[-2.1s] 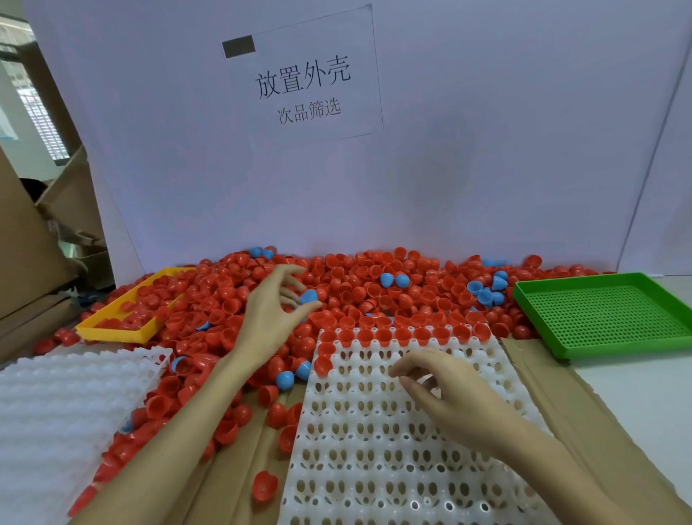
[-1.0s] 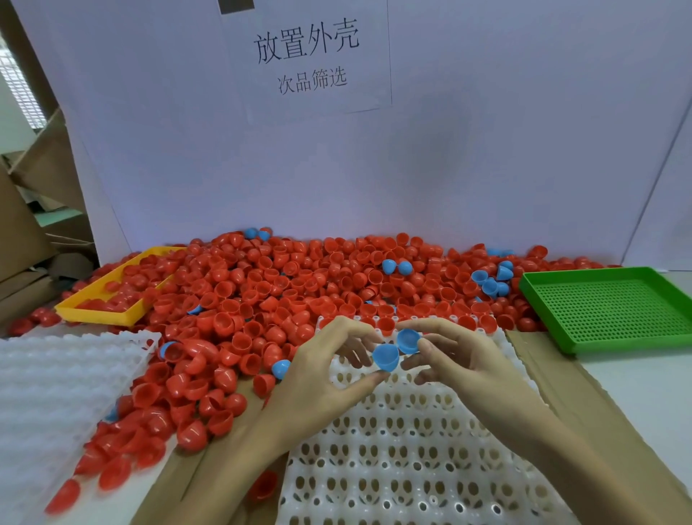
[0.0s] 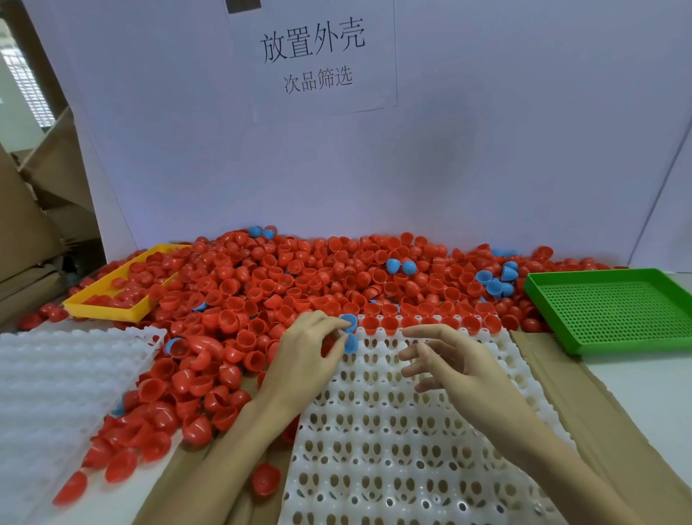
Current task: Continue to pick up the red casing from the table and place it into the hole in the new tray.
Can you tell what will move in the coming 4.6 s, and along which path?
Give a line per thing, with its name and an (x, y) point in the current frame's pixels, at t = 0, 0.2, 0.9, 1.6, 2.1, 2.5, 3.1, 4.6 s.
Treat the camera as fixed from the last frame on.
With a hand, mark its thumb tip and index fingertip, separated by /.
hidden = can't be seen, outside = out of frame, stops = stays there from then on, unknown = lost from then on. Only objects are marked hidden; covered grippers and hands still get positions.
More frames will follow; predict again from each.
blue plastic casing: (348, 333) (347, 346) stops
red plastic casing: hidden hidden hidden hidden (296, 318) (350, 312) (388, 341) (387, 341)
left hand: (344, 334)/(351, 321) (348, 336)/(355, 325) (295, 321)/(293, 308) (282, 318)/(280, 292) (310, 324)/(307, 304) (338, 330)/(342, 320) (384, 352)/(370, 325) (386, 356)/(390, 342)
right hand: (420, 347)/(403, 336) (420, 347)/(404, 337) (420, 347)/(404, 337) (420, 350)/(404, 342) (419, 351)/(401, 344) (404, 359)/(398, 332) (400, 363)/(393, 336) (398, 373)/(379, 339)

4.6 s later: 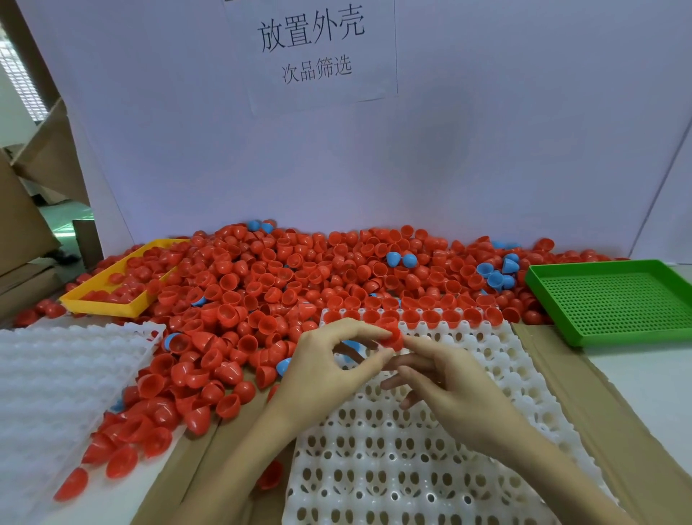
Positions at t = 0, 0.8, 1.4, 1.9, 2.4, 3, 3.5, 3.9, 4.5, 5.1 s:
red plastic casing: (389, 334) (372, 343) stops
red plastic casing: hidden hidden hidden (287, 312) (365, 323) (384, 339) (389, 342) (391, 339) hidden hidden
left hand: (388, 350)/(391, 336) (353, 324)/(354, 310) (277, 303)/(267, 299) (294, 309)/(292, 306) (353, 332)/(361, 310) (381, 348)/(375, 304) (379, 337)/(377, 326) (387, 352)/(395, 340) (290, 317)/(258, 289) (291, 292)/(278, 282)
right hand: (400, 367)/(380, 333) (410, 367)/(390, 345) (409, 366)/(390, 348) (408, 367)/(389, 351) (398, 360)/(393, 326) (396, 359)/(398, 351) (392, 361)/(401, 332) (396, 363)/(396, 335) (410, 358)/(398, 339) (411, 360)/(395, 345)

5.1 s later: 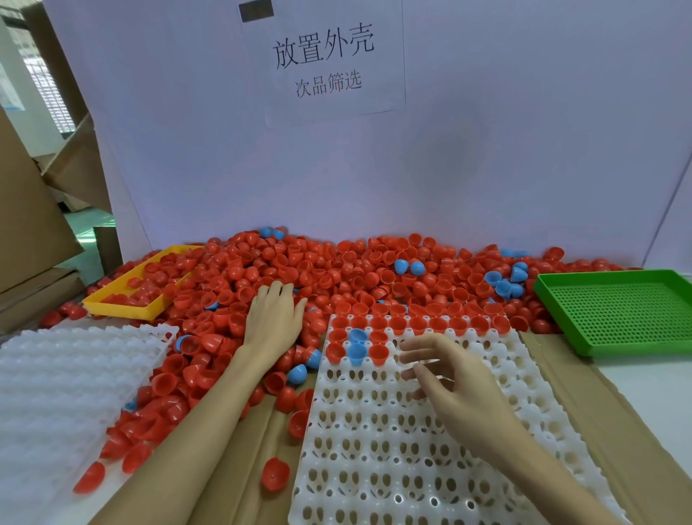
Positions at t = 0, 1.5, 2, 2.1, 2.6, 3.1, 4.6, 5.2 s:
red plastic casing: hidden (381, 334) (400, 347) stops
red plastic casing: hidden hidden hidden hidden (323, 284) hidden (391, 349) (391, 349)
left hand: (300, 297)/(288, 288) (394, 348)/(369, 357) (409, 370)/(402, 346) (406, 366)/(404, 349) (333, 284)/(331, 276) (324, 280)/(330, 279) (386, 362)/(375, 324) (377, 342)/(385, 338)
right hand: (416, 365)/(401, 350) (425, 350)/(419, 329) (435, 347)/(429, 329) (435, 348)/(428, 330) (436, 352)/(427, 334) (436, 352)/(426, 334) (399, 368)/(393, 327) (402, 358)/(392, 346)

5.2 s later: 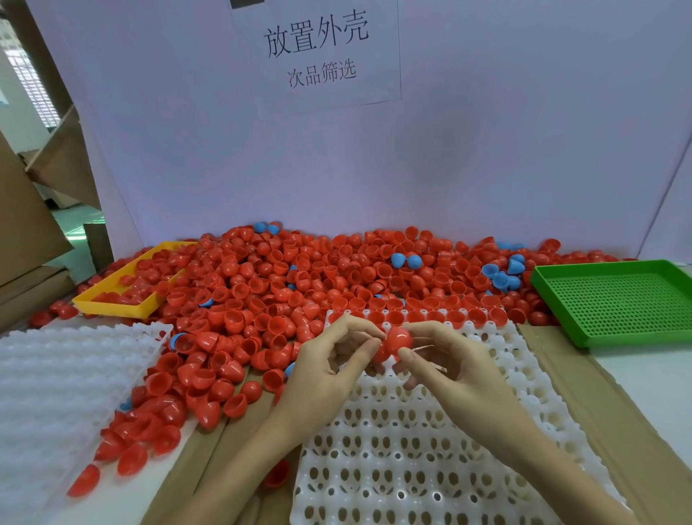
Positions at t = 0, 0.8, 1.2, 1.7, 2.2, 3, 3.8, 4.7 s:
red plastic casing: (390, 344) (409, 343) (419, 340) stops
red plastic casing: hidden hidden hidden hidden hidden hidden (286, 332) (355, 318)
left hand: (376, 338)/(383, 333) (397, 358)/(401, 357) (399, 366)/(402, 379) (371, 335)/(384, 343) (273, 332)/(279, 313) (280, 324)/(277, 302) (289, 343)/(295, 328) (355, 329)/(352, 304)
right hand: (401, 354)/(391, 341) (419, 349)/(411, 337) (433, 343)/(417, 320) (419, 359)/(405, 332) (418, 360)/(406, 330) (422, 356)/(398, 337) (421, 360)/(395, 342) (399, 353)/(397, 309)

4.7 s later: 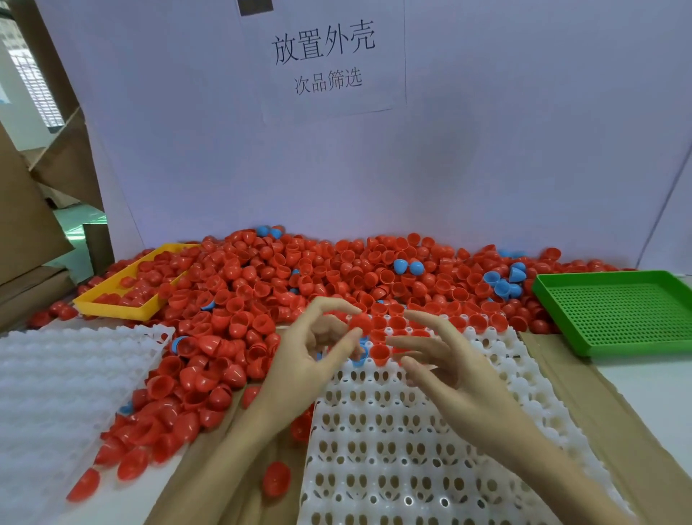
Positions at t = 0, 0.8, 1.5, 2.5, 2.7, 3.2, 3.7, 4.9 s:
red plastic casing: (360, 324) (283, 328) hidden hidden hidden hidden hidden hidden
red plastic casing: hidden hidden (319, 282) (395, 342) (420, 334) (444, 340) (445, 345) (446, 345)
left hand: (361, 335)/(358, 309) (288, 323)/(290, 320) (316, 290)/(318, 277) (393, 349)/(383, 316) (374, 340)/(373, 324) (397, 368)/(396, 365) (395, 371)/(394, 371) (380, 280)/(382, 273)
right hand: (404, 359)/(402, 316) (418, 357)/(405, 336) (422, 356)/(409, 335) (412, 362)/(411, 359) (426, 356)/(431, 360) (449, 349)/(451, 346) (447, 356)/(437, 353) (454, 343)/(440, 340)

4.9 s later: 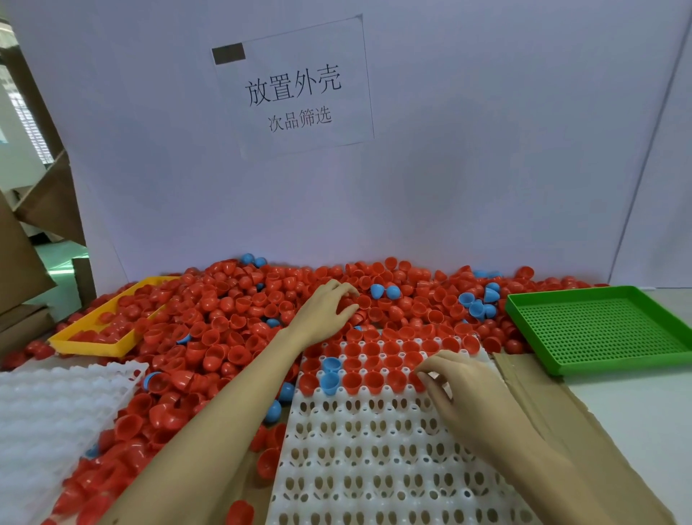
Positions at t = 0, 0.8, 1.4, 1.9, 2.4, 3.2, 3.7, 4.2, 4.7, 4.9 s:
red plastic casing: (349, 303) (369, 371) (374, 368) (366, 362) (371, 373) (438, 369) (439, 369) (438, 368) (438, 368) hidden
red plastic casing: hidden hidden hidden hidden hidden hidden hidden (358, 302) (361, 303) (380, 369)
left hand: (355, 306)/(358, 298) (366, 362)/(369, 351) (373, 385)/(366, 348) (354, 359)/(378, 359) (361, 359)/(383, 390) (373, 396)/(377, 404) (371, 363)/(378, 371) (358, 308)/(355, 308) (368, 327)/(356, 296) (386, 374)/(376, 375)
right hand: (422, 368)/(410, 366) (386, 394)/(385, 337) (394, 383)/(378, 354) (381, 383)/(378, 329) (383, 385)/(376, 353) (446, 369)/(435, 356) (437, 375)/(427, 372) (439, 370)/(429, 370) (443, 368)/(427, 365) (442, 370)/(425, 365)

